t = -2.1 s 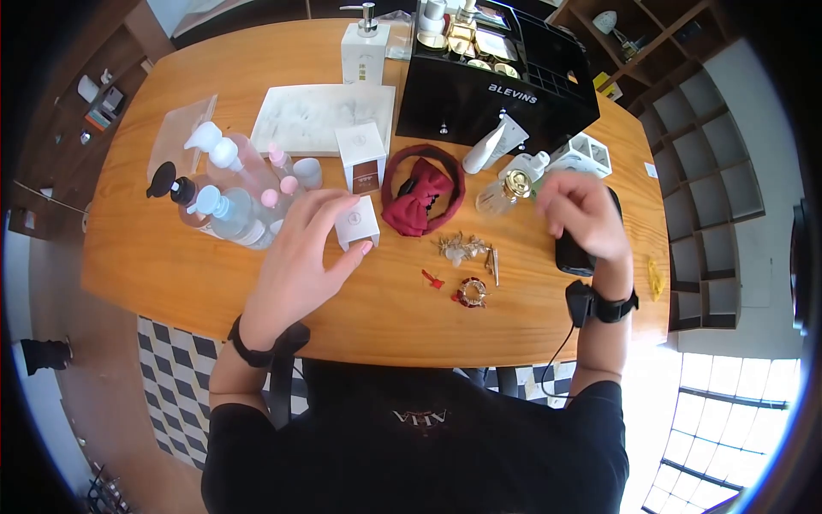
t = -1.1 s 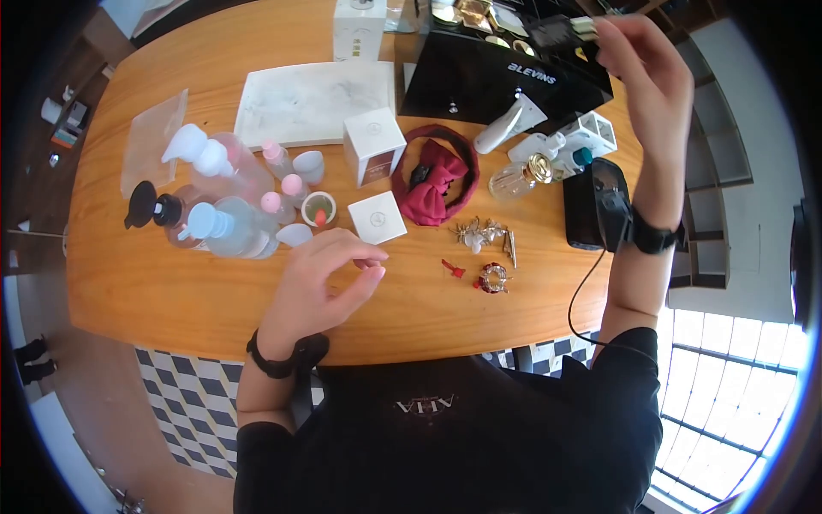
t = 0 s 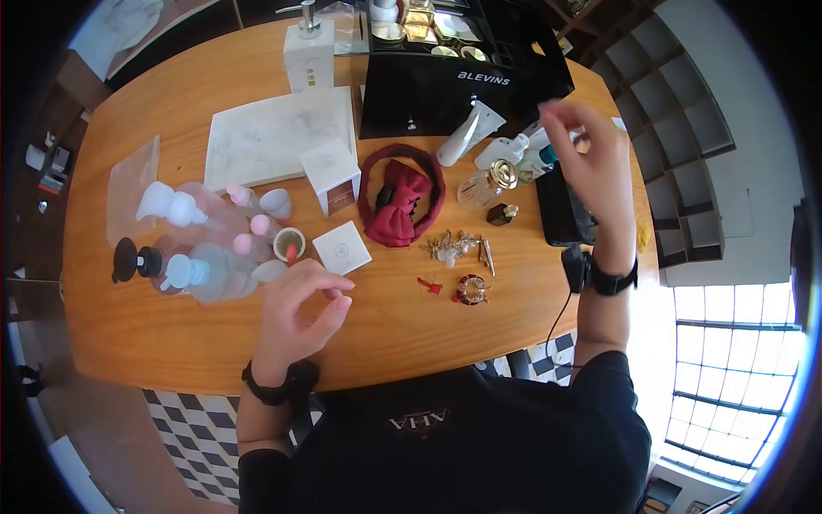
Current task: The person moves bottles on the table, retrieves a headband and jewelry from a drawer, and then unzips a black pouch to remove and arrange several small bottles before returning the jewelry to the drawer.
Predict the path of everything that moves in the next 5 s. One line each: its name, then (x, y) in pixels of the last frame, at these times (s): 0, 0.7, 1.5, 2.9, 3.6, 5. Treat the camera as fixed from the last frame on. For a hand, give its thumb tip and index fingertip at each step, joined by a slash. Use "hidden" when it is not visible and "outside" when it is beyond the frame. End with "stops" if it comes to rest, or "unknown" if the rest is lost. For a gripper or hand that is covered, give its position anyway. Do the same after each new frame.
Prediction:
gold rectangular dropper bottle: (419, 18) (416, 18) (627, 113) (538, 201) stops
square frosted bottle with gold cap: hidden hidden hidden (436, 27) (546, 139) (516, 247)
right hand: (546, 120)/(547, 111) outside (677, 86)/(672, 88) (426, 37)/(418, 18) (562, 174)/(558, 127) (388, 39)/(406, 29)

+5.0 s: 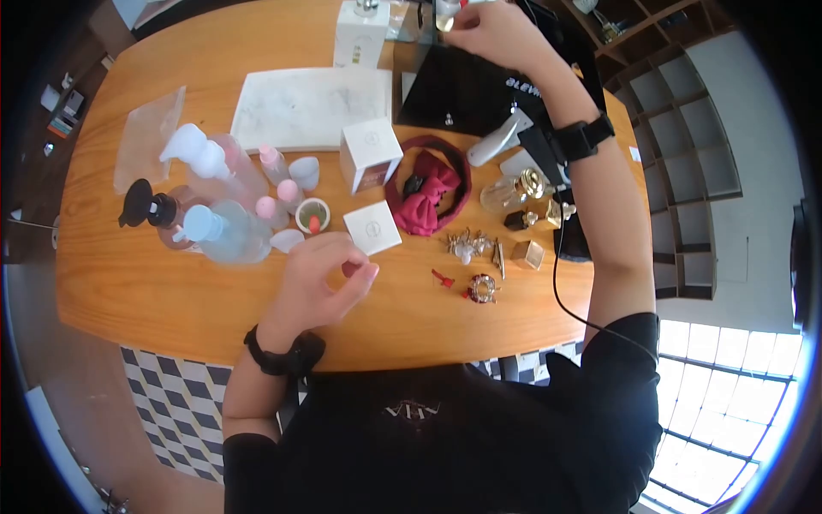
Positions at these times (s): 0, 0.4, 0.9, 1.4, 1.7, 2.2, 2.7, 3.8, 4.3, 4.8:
dark round jar with gold lid: (447, 22) (517, 146) (559, 276) (555, 263) stops
larger round gold-lidded jar: hidden hidden hidden (531, 67) (531, 67) hidden hidden hidden hidden (469, 42)
right hand: (449, 34)/(466, 28) (566, 53)/(573, 57) (562, 287)/(573, 283) (570, 265)/(582, 252) (583, 137)/(583, 128) (481, 51)/(509, 54) (479, 27)/(507, 40) (465, 175)/(482, 160) (514, 53)/(528, 68) (472, 40)/(473, 44)

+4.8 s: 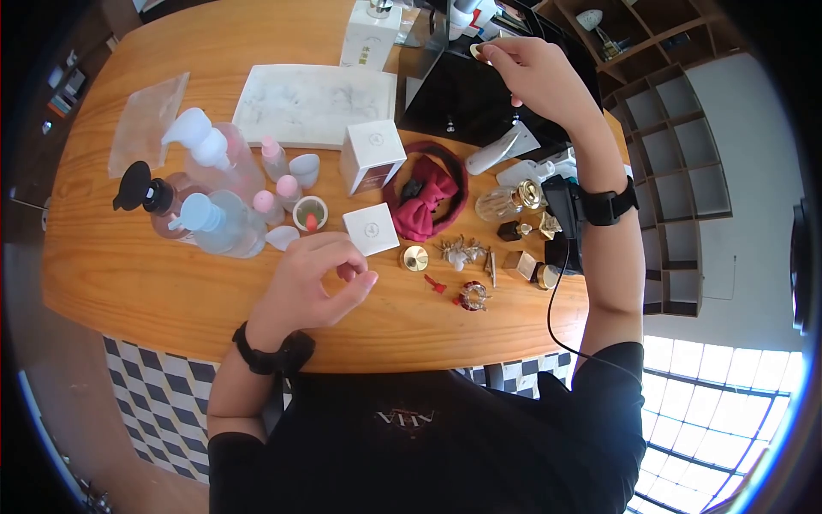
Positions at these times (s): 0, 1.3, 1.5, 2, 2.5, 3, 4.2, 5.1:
larger round gold-lidded jar: (480, 53) (401, 290) (381, 285) (388, 273) stops
square gold cream jar: (514, 50) (514, 50) (514, 50) (514, 50) (499, 47) (488, 35) (518, 313) (518, 296)
left hand: (366, 276)/(356, 277) (371, 264)/(357, 268) (371, 265)/(358, 269) (372, 267)/(358, 271) (371, 268)/(356, 270) (372, 267)/(357, 272) (362, 259)/(354, 268) (371, 264)/(357, 270)
right hand: (484, 51)/(483, 54) (414, 305)/(405, 282) (398, 297)/(393, 286) (529, 117)/(527, 106) (503, 55)/(503, 52) (471, 48)/(493, 33) (511, 320)/(528, 294) (519, 42)/(520, 18)

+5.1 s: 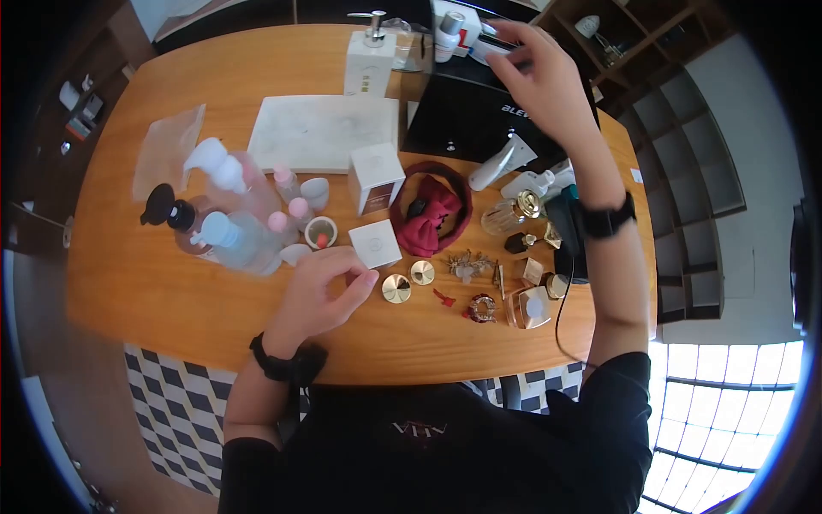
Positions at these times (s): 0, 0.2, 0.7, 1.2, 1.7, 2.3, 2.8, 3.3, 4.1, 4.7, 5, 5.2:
white bottle with silver cap: (447, 36) (446, 36) (489, 61) (492, 226) (479, 231) (488, 233) stops
flat black makeup compact: hidden hidden hidden hidden hidden hidden (590, 69) (528, 43) (454, 161) (365, 314) (339, 303) (341, 297)
left hand: (374, 275)/(361, 281) (373, 274)/(361, 281) (374, 275)/(362, 281) (372, 271)/(357, 280) (371, 272)/(358, 279) (362, 267)/(354, 280) (483, 245)/(468, 249) (514, 52)/(508, 29) (542, 42)/(536, 28) (350, 326)/(357, 294) (328, 322)/(337, 289) (330, 322)/(340, 286)
right hand: (496, 56)/(495, 32) (452, 23)/(459, 10) (510, 39)/(522, 25) (501, 234)/(503, 217) (487, 235)/(492, 219) (660, 282)/(651, 273) (622, 277)/(616, 276) stops

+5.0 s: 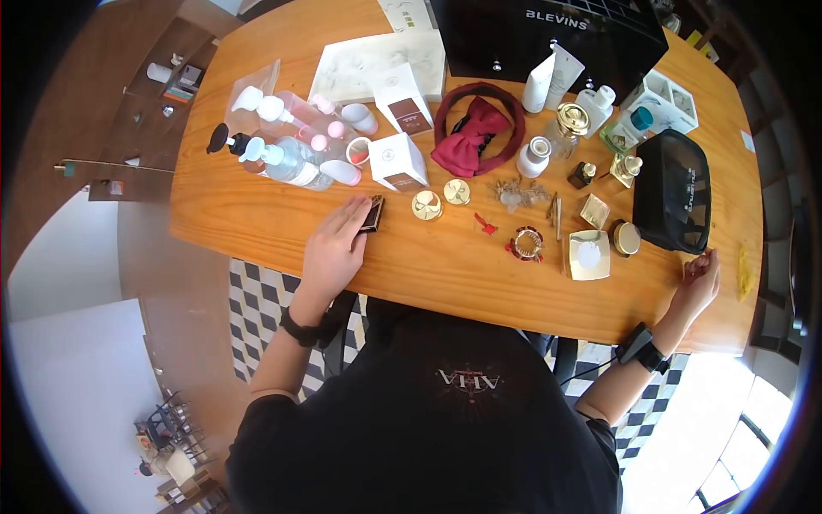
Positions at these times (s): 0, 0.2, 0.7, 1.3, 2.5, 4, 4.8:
round white WIS jar: outside outside outside outside hidden (410, 251) (410, 251)
left hand: (361, 233)/(368, 201) (364, 233)/(372, 199) (398, 193)/(426, 145) outside outside outside outside

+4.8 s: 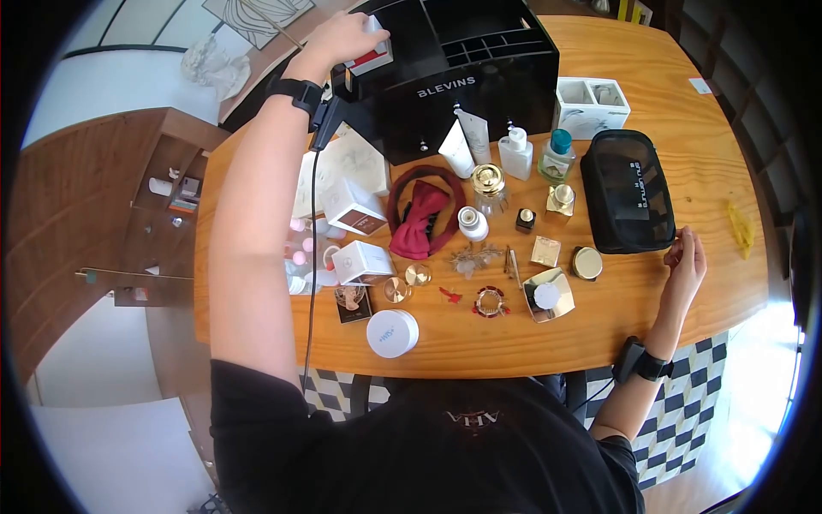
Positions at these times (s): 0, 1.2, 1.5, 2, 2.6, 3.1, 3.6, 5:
white and red box: (370, 49) (371, 46) (385, 46) (382, 37) (202, 270) (302, 327) (307, 324) (306, 345)
black zippered pouch: (628, 191) (628, 191) (628, 191) (628, 191) (628, 191) (628, 191) (633, 190) (506, 375)
left hand: (386, 36)/(365, 19) (371, 51)/(360, 19) (397, 38)/(362, 20) (387, 36)/(354, 16) (191, 249)/(140, 194) (314, 333)/(280, 308) (315, 332)/(279, 310) (464, 340)/(464, 333)
right hand: (688, 228)/(675, 231) (686, 228)/(676, 233) (686, 227)/(675, 233) (686, 227)/(675, 232) (687, 226)/(676, 236) (690, 224)/(680, 223) (671, 214)/(669, 222) (550, 342)/(557, 339)

